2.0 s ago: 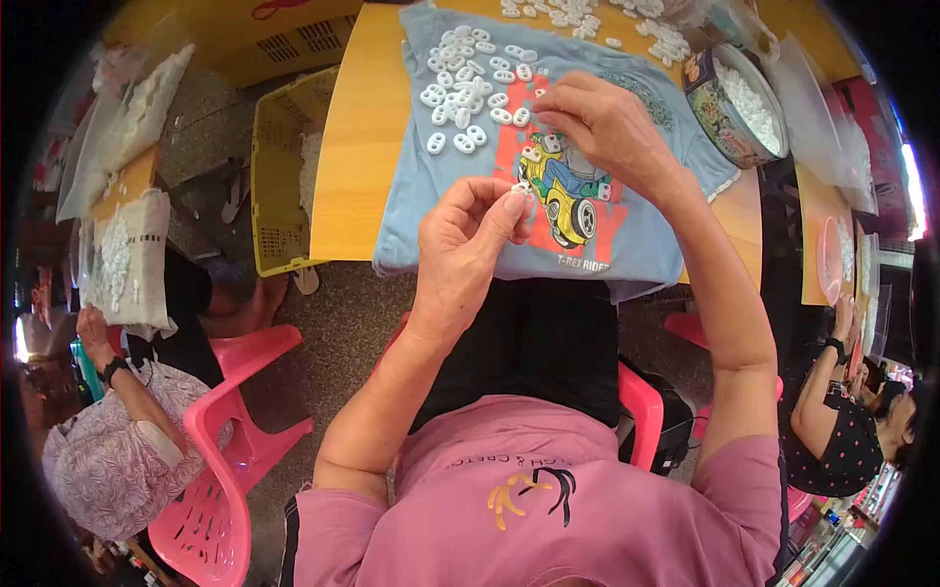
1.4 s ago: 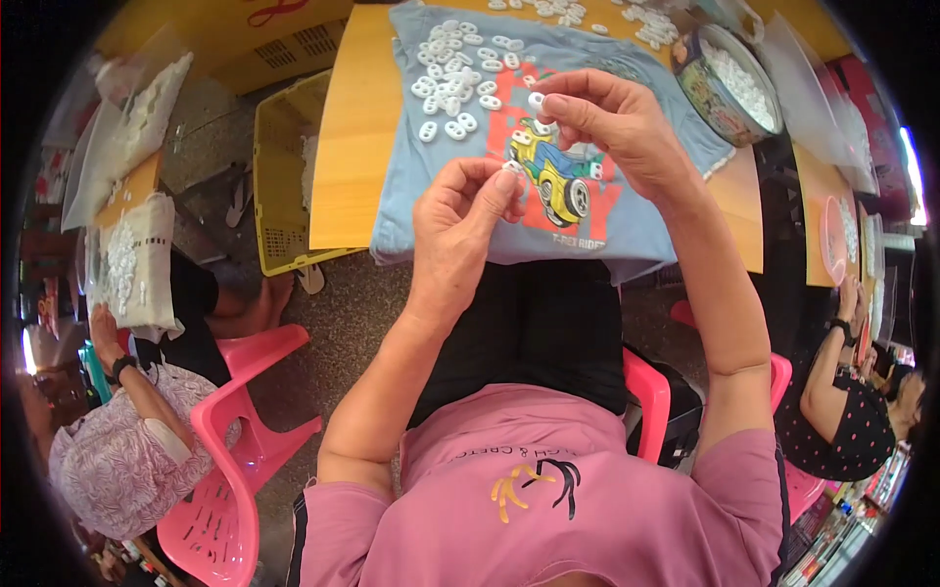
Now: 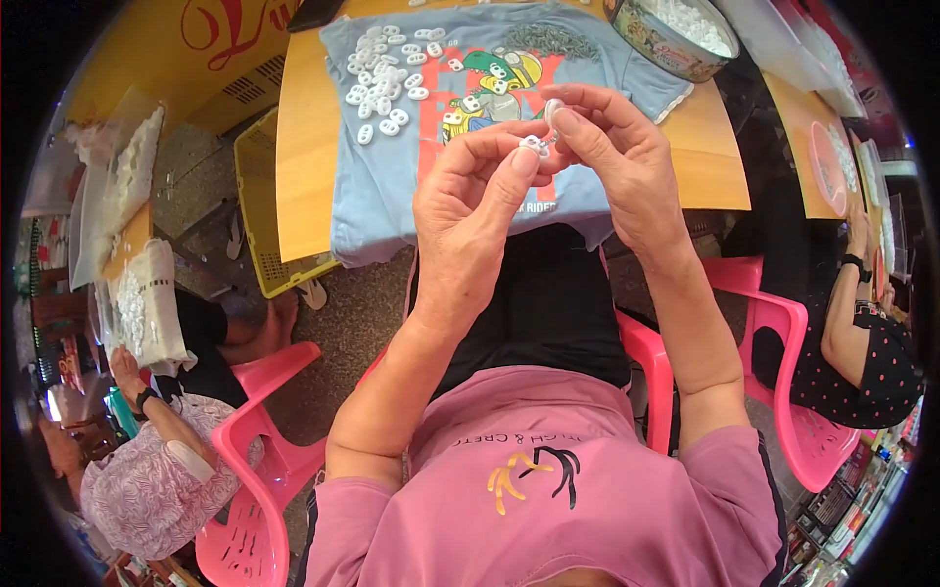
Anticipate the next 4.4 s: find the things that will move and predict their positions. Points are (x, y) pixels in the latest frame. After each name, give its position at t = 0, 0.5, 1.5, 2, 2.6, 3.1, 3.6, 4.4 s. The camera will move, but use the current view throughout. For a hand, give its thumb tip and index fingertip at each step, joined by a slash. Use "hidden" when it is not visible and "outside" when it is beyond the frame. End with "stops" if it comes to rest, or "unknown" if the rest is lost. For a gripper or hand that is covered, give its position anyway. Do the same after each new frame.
small white plastic toggle insert: (533, 145) (525, 144) (514, 144) hidden hidden hidden hidden hidden
white oval two-hole toggle shell: (554, 112) (550, 125) (534, 128) (507, 139) (521, 139) (472, 197) (458, 197) hidden
left hand: (523, 153)/(532, 140) (522, 154)/(521, 150) (514, 154)/(515, 153) (498, 152)/(502, 153) (506, 154)/(510, 123) (492, 219)/(517, 180) (472, 207)/(489, 169) (241, 174)/(227, 169)
right hand: (566, 115)/(548, 98) (564, 133)/(550, 102) (548, 142)/(541, 112) (526, 152)/(519, 127) (549, 140)/(532, 100) (507, 197)/(500, 111) (490, 194)/(484, 123) (504, 70)/(508, 60)

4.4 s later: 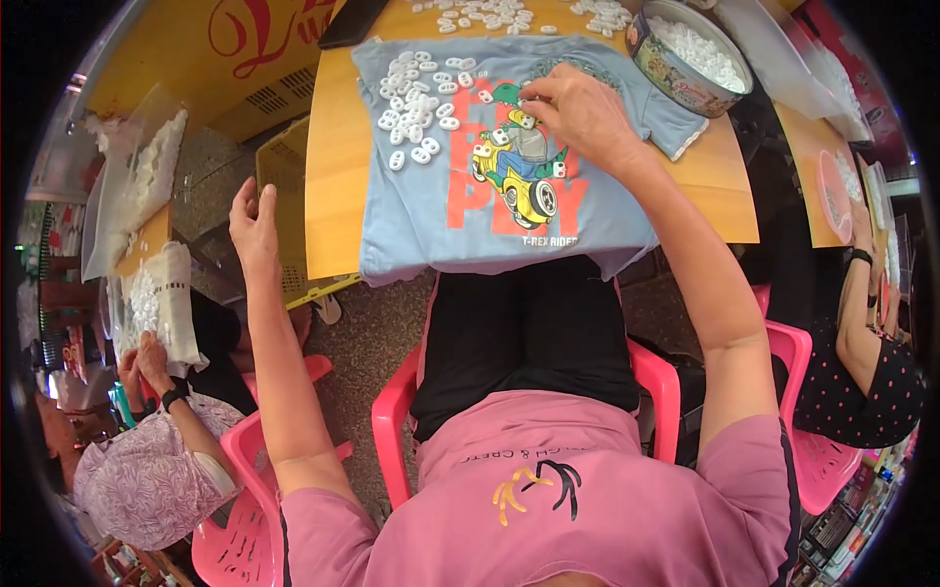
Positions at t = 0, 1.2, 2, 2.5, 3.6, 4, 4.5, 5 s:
small white plastic toggle insert: hidden (574, 216) (562, 244) (591, 177) (589, 171) (555, 173) (526, 166) (522, 166)
left hand: (268, 186)/(253, 180) (568, 224)/(565, 213) (557, 251)/(561, 239) (544, 168)/(546, 157) (583, 165)/(574, 167) (549, 177)/(548, 173) (523, 166)/(524, 166) (520, 166)/(521, 166)
right hand: (531, 104)/(535, 93) (586, 214)/(579, 196) (579, 250)/(578, 233) (603, 185)/(594, 170) (602, 179)/(597, 150) (582, 168)/(577, 148) (574, 105)/(573, 99) (583, 76)/(582, 74)

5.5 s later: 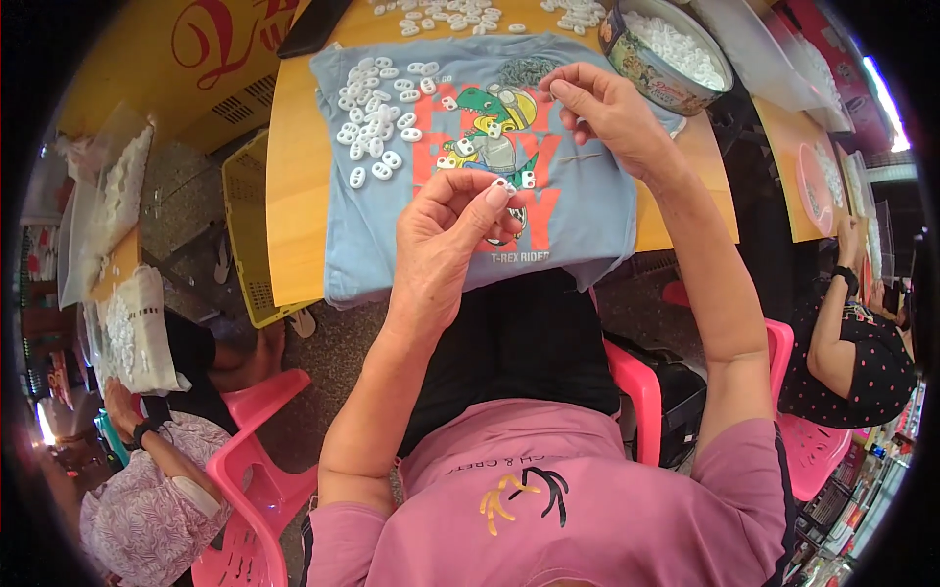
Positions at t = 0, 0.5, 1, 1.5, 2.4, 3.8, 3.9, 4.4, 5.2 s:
small white plastic toggle insert: (504, 185) (515, 163) (541, 145) (531, 138) hidden hidden hidden hidden hidden
small metal spring: (545, 88) (538, 94) (537, 130) (540, 130) (543, 133) (535, 129) (538, 128) (537, 127) (544, 137)
left hand: (499, 186)/(499, 185) (511, 160)/(512, 157) (539, 147)/(538, 143) (525, 135)/(527, 133) (534, 141)/(525, 137) (531, 141)/(531, 124) (528, 141)/(527, 127) (533, 143)/(525, 135) (537, 146)/(535, 136)
right hand: (554, 84)/(542, 88) (551, 94)/(542, 99) (547, 122)/(539, 127) (554, 123)/(540, 128) (553, 129)/(538, 132) (548, 127)/(546, 93) (548, 128)/(546, 93) (547, 130)/(539, 112) (558, 139)/(546, 134)

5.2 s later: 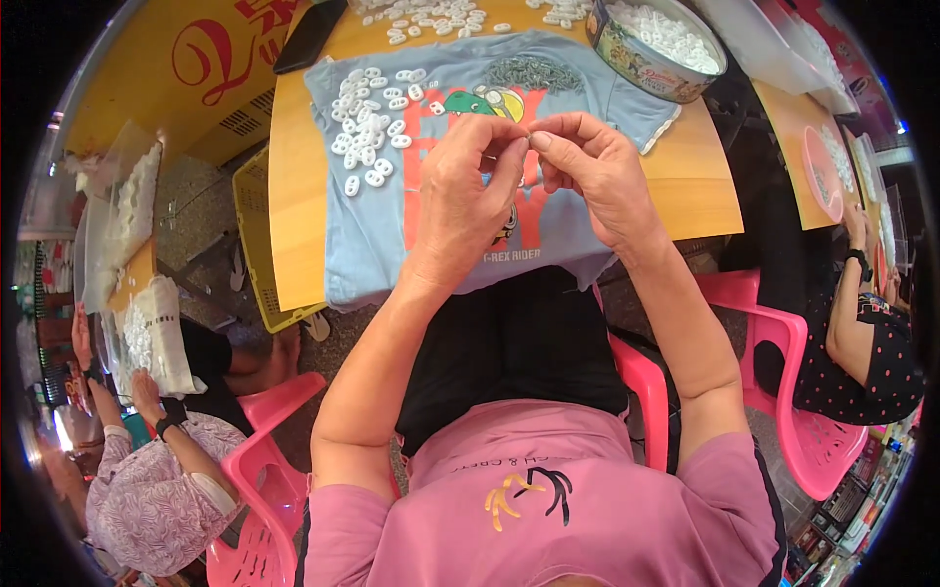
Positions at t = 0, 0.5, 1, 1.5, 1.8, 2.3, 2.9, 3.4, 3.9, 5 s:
small metal spring: (527, 135) (527, 141) (528, 136) (518, 129) (526, 131) (529, 134) (528, 136) (532, 133) (515, 100) (535, 161)
left hand: (521, 145)/(518, 135) (522, 148)/(516, 141) (523, 148)/(517, 139) (512, 131)/(508, 129) (524, 137)/(518, 133) (523, 137)/(516, 142) (515, 138)/(512, 139) (522, 143)/(519, 145) (508, 108)/(503, 104) (460, 184)/(453, 171)
right hand: (541, 136)/(531, 131) (540, 144)/(533, 136) (541, 133)/(533, 137) (536, 133)/(523, 123) (538, 127)/(525, 115) (538, 137)/(533, 106) (546, 132)/(527, 145) (549, 132)/(536, 130) (527, 107)/(520, 101) (546, 167)/(540, 163)

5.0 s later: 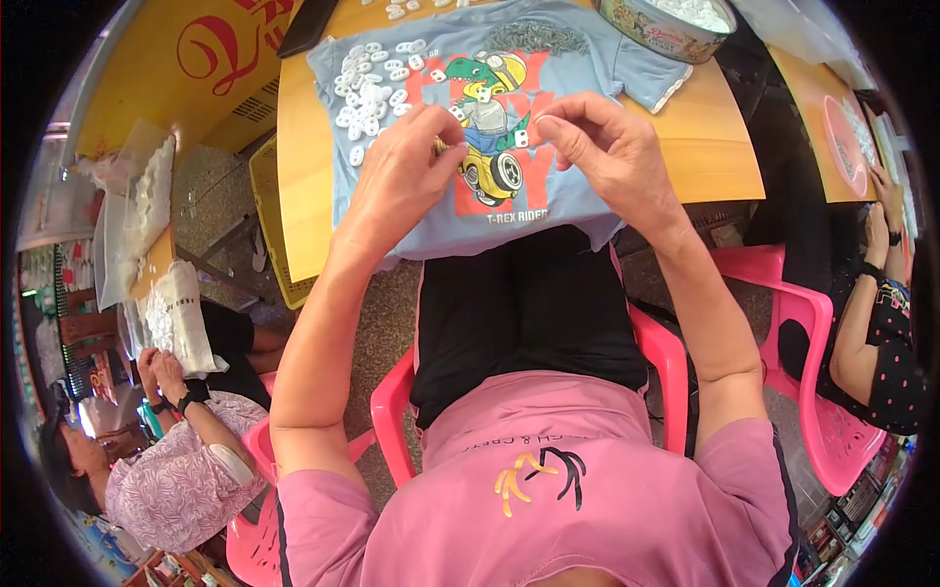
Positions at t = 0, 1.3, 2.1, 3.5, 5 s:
small white plastic toggle insert: hidden (500, 136) (503, 142) (466, 175) (438, 180)
white oval two-hole toggle shell: (402, 109) (402, 109) (402, 109) (402, 109) (459, 149)
small metal spring: (536, 120) (520, 132) hidden hidden hidden
left hand: (463, 149)/(456, 136) (488, 140)/(497, 135) (501, 149)/(502, 146) (461, 180)/(464, 178) (428, 189)/(437, 176)
right hand: (546, 125)/(542, 122) (541, 132)/(523, 128) (523, 144)/(517, 145) (503, 140)/(503, 142) (478, 143)/(454, 131)

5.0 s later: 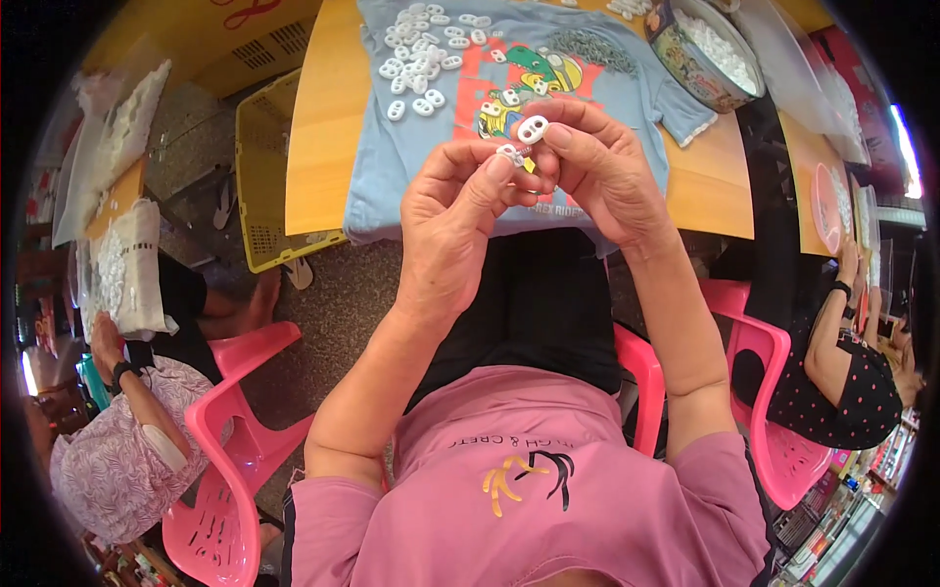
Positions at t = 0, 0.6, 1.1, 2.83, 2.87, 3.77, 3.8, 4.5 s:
white oval two-hole toggle shell: (533, 129) (529, 153) (538, 143) (507, 151) (508, 150) (488, 174) (487, 173) (225, 132)
left hand: (498, 159)/(506, 149) (507, 164)/(510, 155) (505, 163)/(506, 158) (496, 163)/(495, 163) (497, 162)/(497, 161) (483, 181)/(526, 171) (481, 178)/(524, 170) (235, 126)/(230, 116)
right hand: (554, 129)/(525, 111) (546, 162)/(532, 137) (554, 152)/(544, 130) (528, 166)/(521, 140) (529, 165)/(523, 139) (517, 188)/(510, 116) (517, 186)/(510, 116) (597, 109)/(580, 91)

